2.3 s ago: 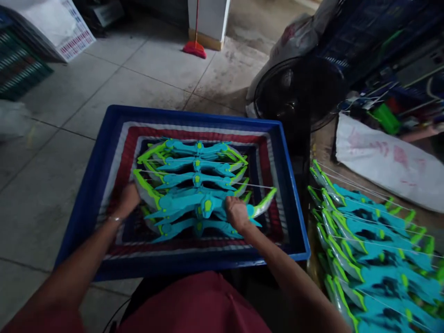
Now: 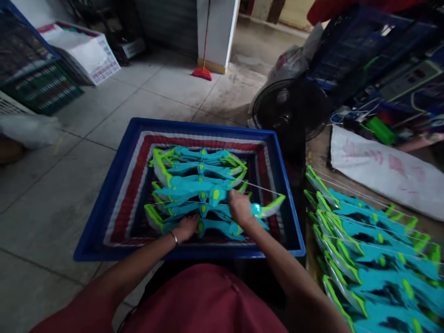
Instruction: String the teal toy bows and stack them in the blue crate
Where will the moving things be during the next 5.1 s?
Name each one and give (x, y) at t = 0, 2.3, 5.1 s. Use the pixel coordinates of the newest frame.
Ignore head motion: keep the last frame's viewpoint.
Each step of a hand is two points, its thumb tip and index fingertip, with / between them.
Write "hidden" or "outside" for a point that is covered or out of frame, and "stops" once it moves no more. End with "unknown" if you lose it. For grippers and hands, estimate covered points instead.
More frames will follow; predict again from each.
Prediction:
teal and green toy bow: (216, 195) (203, 194) hidden
left hand: (198, 229)/(200, 220) (201, 219)/(201, 203) (203, 204)/(200, 191)
right hand: (237, 200)/(235, 200) (345, 227)/(336, 217) (249, 187)/(251, 187)

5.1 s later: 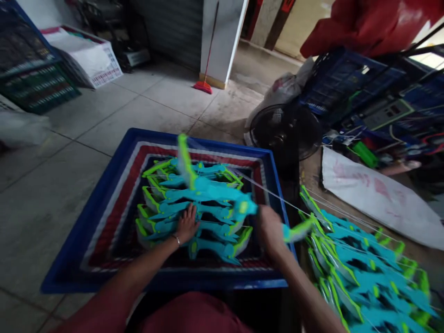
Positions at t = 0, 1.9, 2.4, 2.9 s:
left hand: (197, 221)/(194, 206) (208, 201)/(206, 192) (199, 201)/(198, 189) (200, 201)/(199, 190)

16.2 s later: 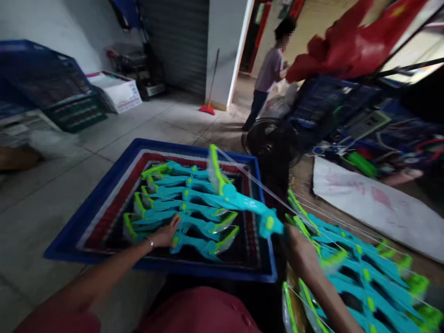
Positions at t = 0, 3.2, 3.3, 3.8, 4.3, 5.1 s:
left hand: (170, 248)/(180, 220) (284, 304)/(293, 296) outside outside outside outside/(441, 309)

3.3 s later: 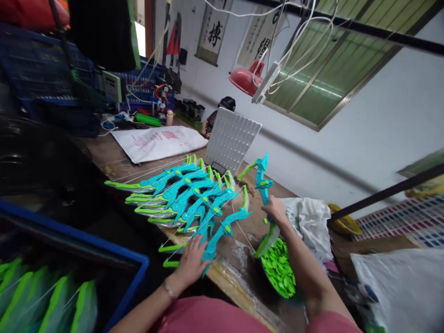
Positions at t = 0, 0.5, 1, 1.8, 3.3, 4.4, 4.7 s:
teal and green toy bow: (264, 185) (272, 185) (277, 187) (214, 203) hidden outside outside
teal and green toy bow: (226, 228) (223, 235) (217, 233) hidden hidden hidden hidden
left hand: (202, 261)/(203, 243) (213, 245)/(213, 230) (205, 238)/(207, 223) (160, 187)/(158, 187) unknown
right hand: (265, 207)/(268, 203) (275, 207)/(278, 206) (278, 202)/(279, 200) (224, 217)/(225, 212) unknown

